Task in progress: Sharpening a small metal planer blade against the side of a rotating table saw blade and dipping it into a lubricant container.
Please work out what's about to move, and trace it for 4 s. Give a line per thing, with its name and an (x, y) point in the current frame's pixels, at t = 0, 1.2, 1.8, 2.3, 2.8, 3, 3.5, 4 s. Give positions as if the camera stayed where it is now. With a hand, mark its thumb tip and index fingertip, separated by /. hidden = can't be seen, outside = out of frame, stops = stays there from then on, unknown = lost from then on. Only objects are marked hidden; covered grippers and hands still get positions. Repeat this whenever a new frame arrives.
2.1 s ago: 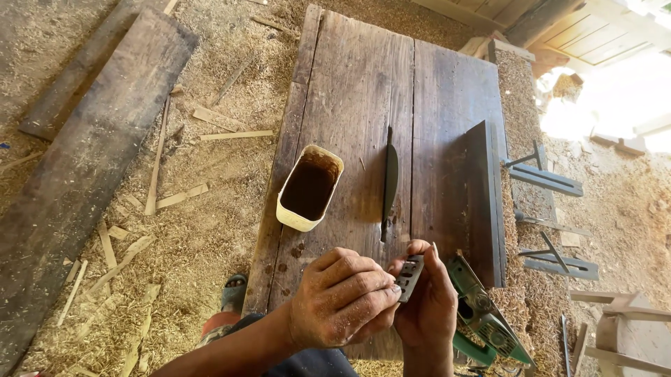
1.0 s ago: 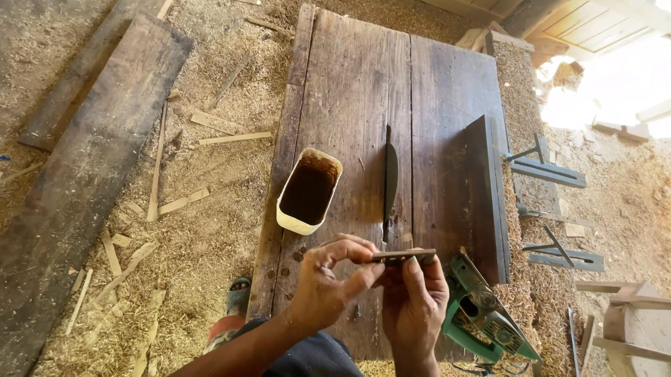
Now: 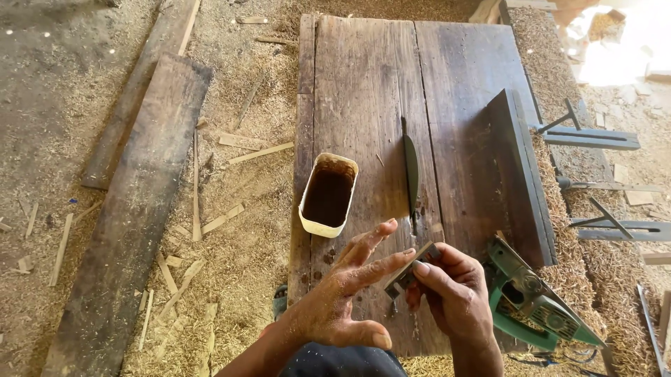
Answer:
small slotted metal planer blade: (411, 270) (388, 255) (421, 197) (415, 192) (418, 190) (418, 190) (424, 190) (423, 193)
left hand: (381, 346)/(408, 254) (375, 264)/(380, 265) (337, 273)/(335, 275) (330, 272)/(325, 272) stops
right hand: (423, 264)/(415, 258) (380, 276)/(379, 265) (423, 197)/(424, 194) (415, 194)/(421, 191) (416, 193)/(422, 192) (418, 192)/(424, 191) (423, 192)/(430, 190) (422, 194)/(429, 193)

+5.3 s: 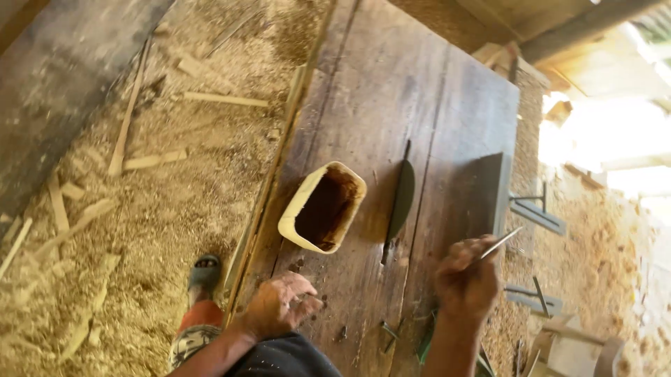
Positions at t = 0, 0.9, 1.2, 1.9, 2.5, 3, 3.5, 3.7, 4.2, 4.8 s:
small slotted metal planer blade: (499, 243) outside outside outside outside (416, 367) (408, 341) (408, 343) (391, 349) (403, 353)
left hand: (320, 305)/(312, 298) outside outside outside outside (408, 349)/(409, 339) (416, 373)/(417, 304) (410, 366)/(413, 304) (404, 344)/(409, 292) (409, 355)/(408, 297)
right hand: (495, 250)/(488, 245) outside/(458, 334) outside/(443, 346) (449, 366)/(412, 338) outside/(426, 313) (427, 369)/(397, 361) (401, 359)/(406, 307) (404, 365)/(426, 305) (388, 370)/(402, 306) (414, 365)/(400, 302)

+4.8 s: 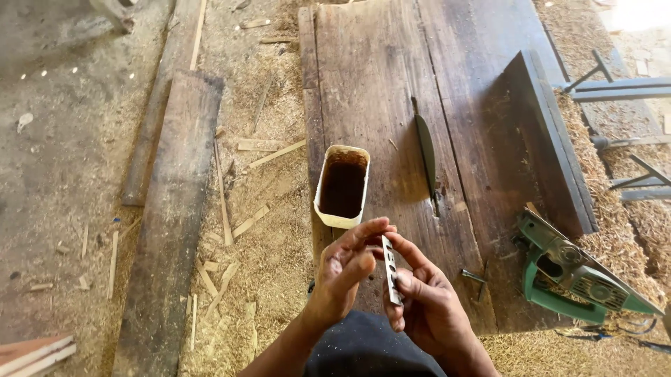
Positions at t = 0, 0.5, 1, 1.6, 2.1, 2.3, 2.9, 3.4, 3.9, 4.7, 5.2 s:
small slotted metal planer blade: (391, 270) (401, 258) (398, 254) (396, 253) (413, 244) (462, 227) (416, 256) (414, 245) (425, 247) (418, 252) (437, 229)
left hand: (367, 259)/(382, 224) (414, 289)/(389, 222) (407, 276)/(385, 224) (402, 277)/(382, 227) (400, 280)/(380, 224) (376, 277)/(362, 250) (409, 249)/(405, 228) (402, 246)/(404, 246) (431, 269)/(422, 239) (425, 311)/(420, 240) (419, 284)/(394, 226)
right hand: (404, 277)/(389, 234) (416, 266)/(393, 233) (413, 258)/(391, 233) (410, 259)/(389, 233) (417, 254)/(416, 224) (467, 224)/(467, 203) (420, 248)/(413, 234) (447, 242)/(419, 244) (432, 251)/(423, 244) (434, 245)/(427, 243) (451, 232)/(446, 228)

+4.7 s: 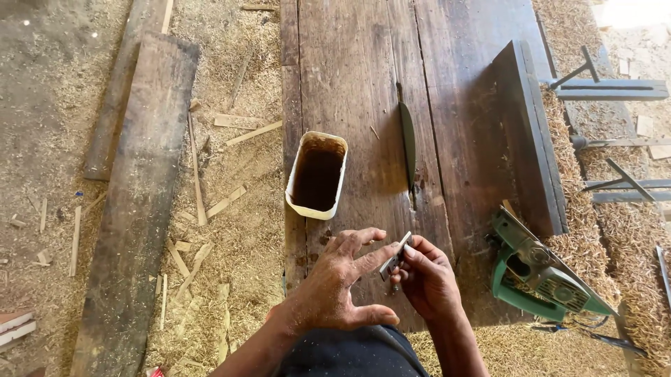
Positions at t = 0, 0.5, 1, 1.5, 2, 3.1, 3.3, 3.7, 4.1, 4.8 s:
small slotted metal planer blade: (395, 254) (417, 229) (423, 182) (417, 177) (416, 177) (417, 177) (417, 176) (418, 172) (418, 168) (467, 171)
left hand: (394, 326)/(396, 248) (394, 290)/(373, 225) (379, 239)/(372, 214) (383, 239)/(374, 216) (384, 238)/(375, 215) (385, 239)/(376, 216) (385, 238)/(376, 217) (385, 239)/(376, 217) (383, 240)/(376, 219) (394, 238)/(387, 214)
right hand: (413, 248)/(406, 246) (432, 234)/(427, 229) (428, 176)/(427, 168) (420, 168)/(419, 164) (418, 168)/(417, 163) (420, 167)/(418, 164) (420, 167)/(420, 162) (421, 164)/(420, 160) (421, 162)/(421, 157) (485, 169)/(480, 162)

